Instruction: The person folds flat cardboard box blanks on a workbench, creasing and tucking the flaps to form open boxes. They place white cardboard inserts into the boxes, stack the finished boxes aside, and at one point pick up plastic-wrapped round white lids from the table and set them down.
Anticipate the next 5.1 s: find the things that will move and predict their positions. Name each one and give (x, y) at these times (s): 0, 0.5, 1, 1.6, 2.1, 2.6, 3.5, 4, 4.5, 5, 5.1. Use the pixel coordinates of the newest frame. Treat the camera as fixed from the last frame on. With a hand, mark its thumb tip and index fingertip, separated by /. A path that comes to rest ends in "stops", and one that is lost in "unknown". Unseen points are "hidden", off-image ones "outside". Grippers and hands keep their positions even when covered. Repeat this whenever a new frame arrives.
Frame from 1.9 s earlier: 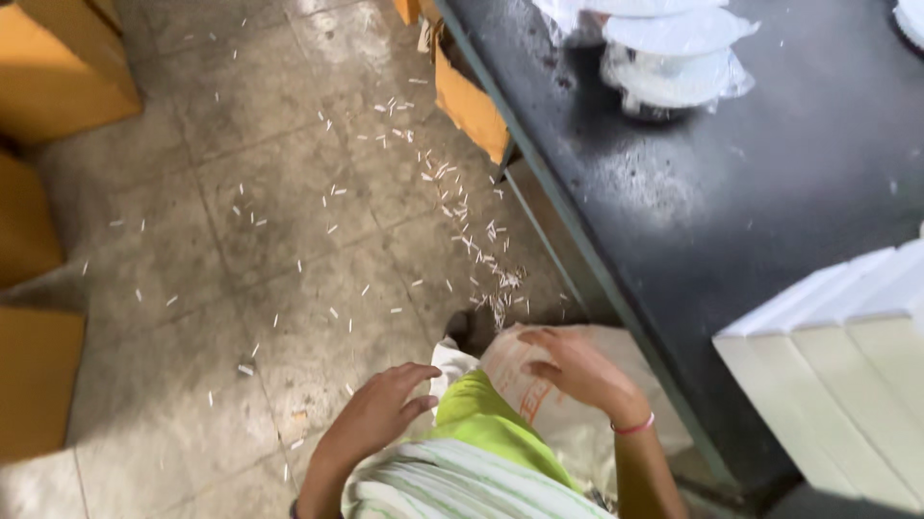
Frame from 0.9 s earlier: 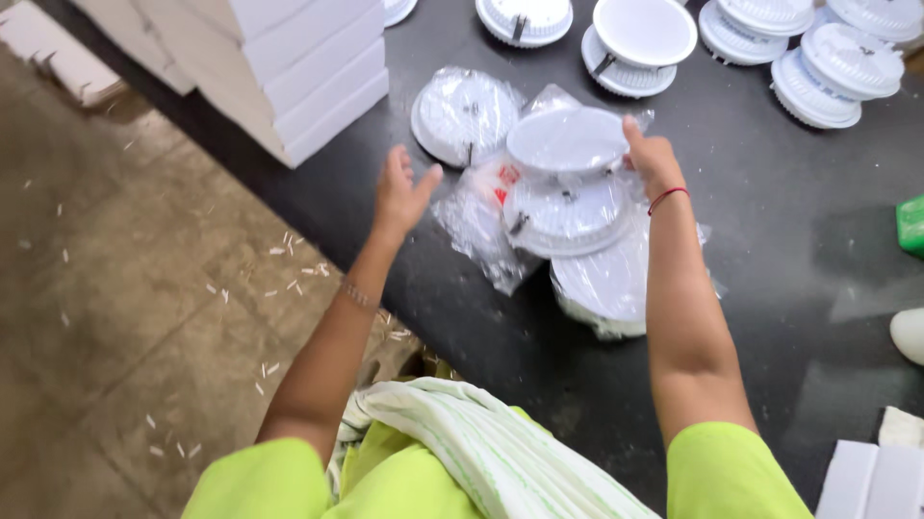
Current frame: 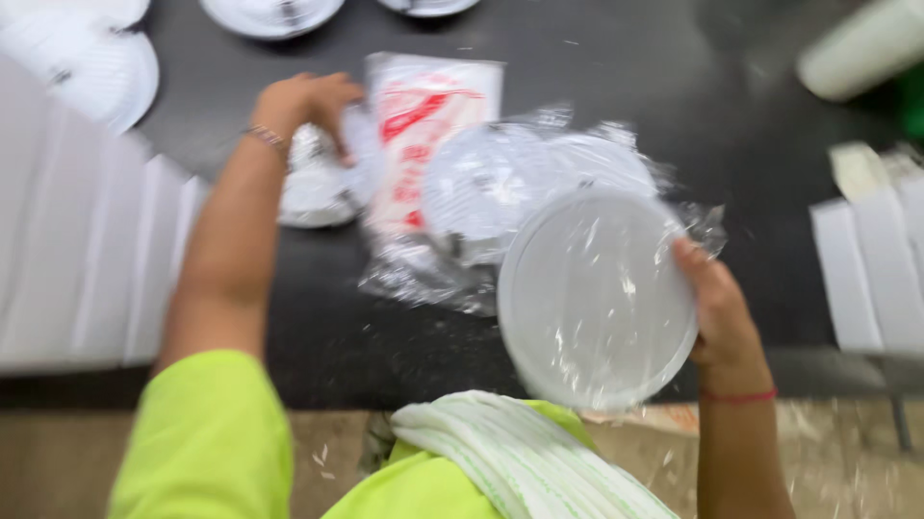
plastic-wrapped round white light: (596, 298) (673, 429) outside outside outside outside outside outside hidden hidden hidden
plastic-wrapped round white light: (321, 173) (309, 181) (666, 297) outside outside outside outside stops
left hand: (348, 175)/(367, 108) (361, 193)/(376, 130) (618, 350)/(619, 279) outside outside outside outside outside outside outside outside
right hand: (685, 242)/(653, 242) (801, 445)/(762, 418) outside outside outside outside outside outside outside outside outside

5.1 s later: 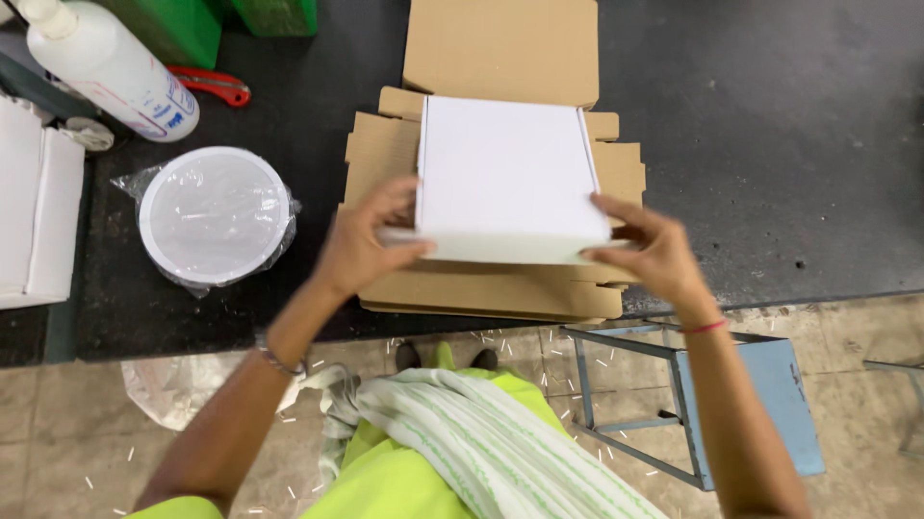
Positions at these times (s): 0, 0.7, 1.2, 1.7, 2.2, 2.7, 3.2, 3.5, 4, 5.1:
white cardboard box: (508, 180) (485, 71) (504, 68) (532, 64) (532, 65) (533, 72) (528, 72) (531, 71) (532, 68) (529, 89)
left hand: (432, 249)/(418, 178) (412, 47)/(387, 31) outside outside outside outside (418, 28)/outside (426, 11)/outside (433, 50)/(426, 37) (480, 301)/(492, 293)
right hand: (589, 254)/(595, 198) (633, 45)/(637, 27) outside/(642, 6) outside (674, 2)/outside (671, 25)/outside (662, 56)/outside (656, 56)/(675, 2) (641, 90)/(648, 55) (616, 66)/(662, 39)

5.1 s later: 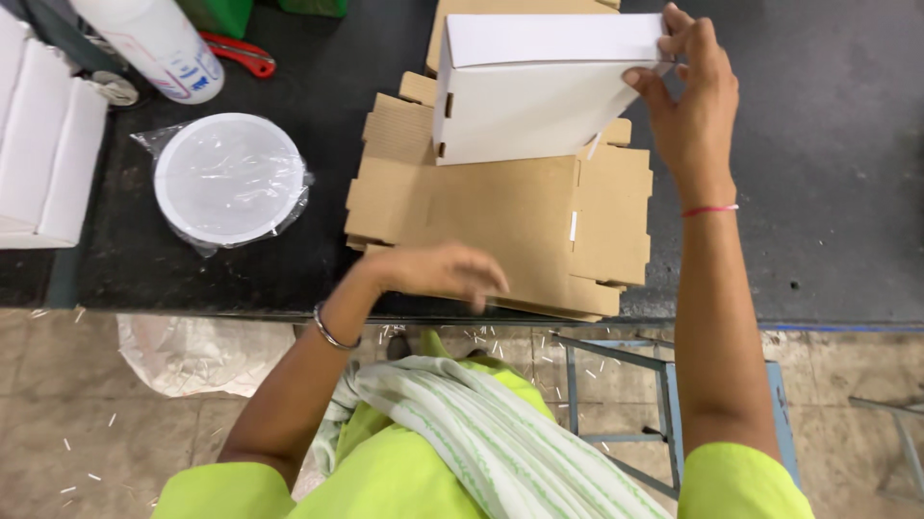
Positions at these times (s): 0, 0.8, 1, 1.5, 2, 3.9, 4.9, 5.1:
white cardboard box: (541, 87) (534, 87) (528, 86) (522, 82) (532, 84) outside hidden hidden
left hand: (476, 289)/(488, 282) (559, 301)/(566, 289) (600, 184)/(590, 163) (604, 279)/(621, 257) (589, 306)/(606, 320) outside (368, 239)/(342, 203) (380, 214)/(349, 188)
right hand: (627, 71)/(673, 49) (619, 63)/(666, 9) (617, 67)/(660, 13) (611, 55)/(646, 28) (617, 71)/(658, 11) outside (619, 239)/(663, 229) (623, 250)/(657, 241)

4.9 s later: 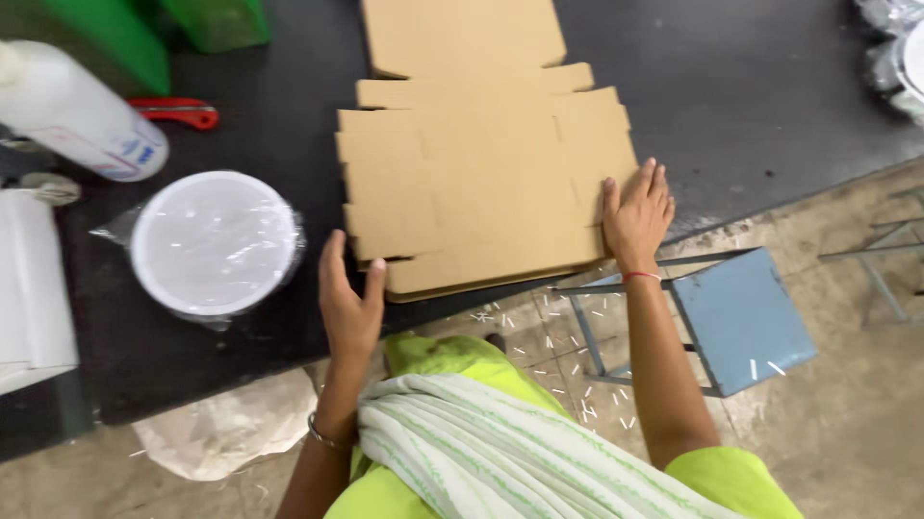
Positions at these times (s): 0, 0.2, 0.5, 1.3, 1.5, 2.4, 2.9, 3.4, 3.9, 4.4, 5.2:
foldable cardboard box blank: (484, 173) (489, 172) (502, 163) (498, 140) (501, 146) (488, 161) (482, 157) (489, 164) (492, 169) (490, 174) (496, 154)
left hand: (374, 261)/(335, 233) (374, 231)/(332, 215) (395, 239)/(348, 229) (402, 221)/(393, 199) (457, 216)/(437, 187) (396, 109)/(383, 119) (429, 127)/(421, 97) (410, 72)/(408, 71) (312, 180)/(314, 163) (476, 277)/(461, 240) (344, 77)/(363, 71)
right hand: (605, 182)/(641, 161) (611, 192)/(638, 174) (617, 169)/(639, 145) (621, 157)/(618, 151) (584, 172)/(587, 151) (546, 83)/(537, 93) (529, 121)/(540, 82) (553, 55)/(542, 87) (659, 129)/(621, 131) (552, 288)/(552, 263) (524, 239)/(515, 232)

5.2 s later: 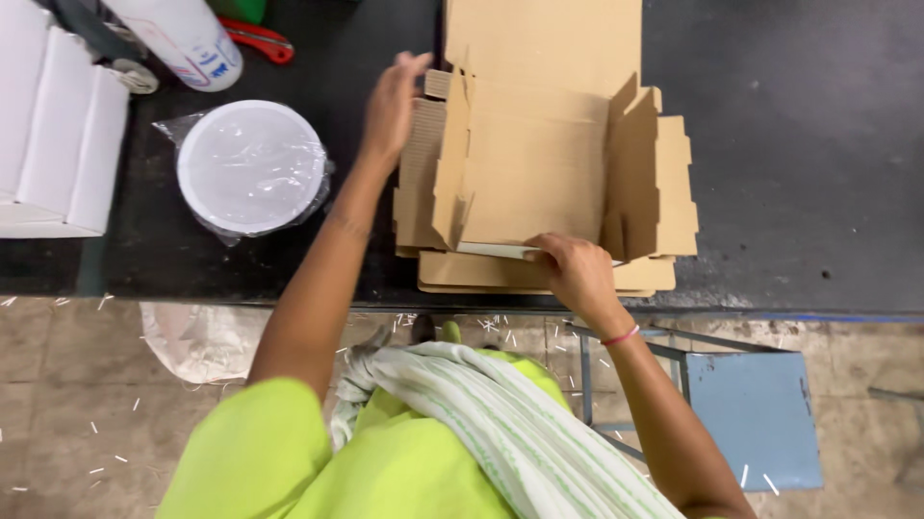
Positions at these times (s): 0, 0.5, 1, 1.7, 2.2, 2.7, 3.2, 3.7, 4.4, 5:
foldable cardboard box blank: (537, 166) (544, 178) (542, 177) (544, 178) (548, 183) (600, 145) (612, 142) (558, 175) (573, 129) (571, 124)
left hand: (409, 49)/(434, 50) (452, 46)/(481, 90) (470, 102)/(462, 80) (493, 108)/(468, 95) (484, 126)/(460, 87) (519, 195)/(491, 171) (566, 217)/(552, 191) (485, 98)/(495, 51) (551, 229)/(538, 185) (565, 181)/(563, 161)
right hand: (536, 257)/(529, 247) (536, 261)/(530, 253) (527, 263)/(480, 221) (511, 266)/(479, 221) (504, 268)/(505, 249) (568, 229)/(567, 203) (575, 220)/(599, 221) (606, 235)/(611, 197) (651, 220)/(636, 195) (646, 191)/(631, 173)

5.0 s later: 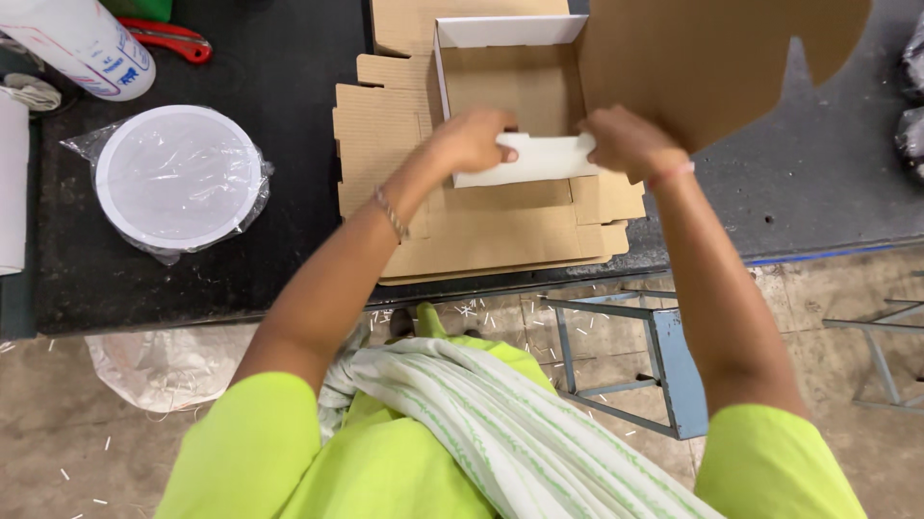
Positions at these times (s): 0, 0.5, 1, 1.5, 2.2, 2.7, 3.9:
plastic-wrapped round white light: (179, 177) (179, 177) (179, 177) (179, 177) (147, 141) (467, 100) (489, 137)
foldable cardboard box blank: (514, 98) (515, 99) (512, 102) (441, 130) (492, 139) (492, 139) (490, 129)
left hand: (514, 158)/(511, 137) (522, 174)/(517, 162) (534, 173)/(516, 170) (529, 230)/(530, 152) (164, 125)/(149, 99) (398, 34)/(404, 29) (418, 71)/(419, 21)
right hand: (596, 159)/(580, 143) (586, 173)/(559, 148) (536, 180)/(555, 161) (549, 131)/(540, 105) (641, 143)/(638, 123) (629, 148)/(623, 134) (622, 96)/(620, 62)

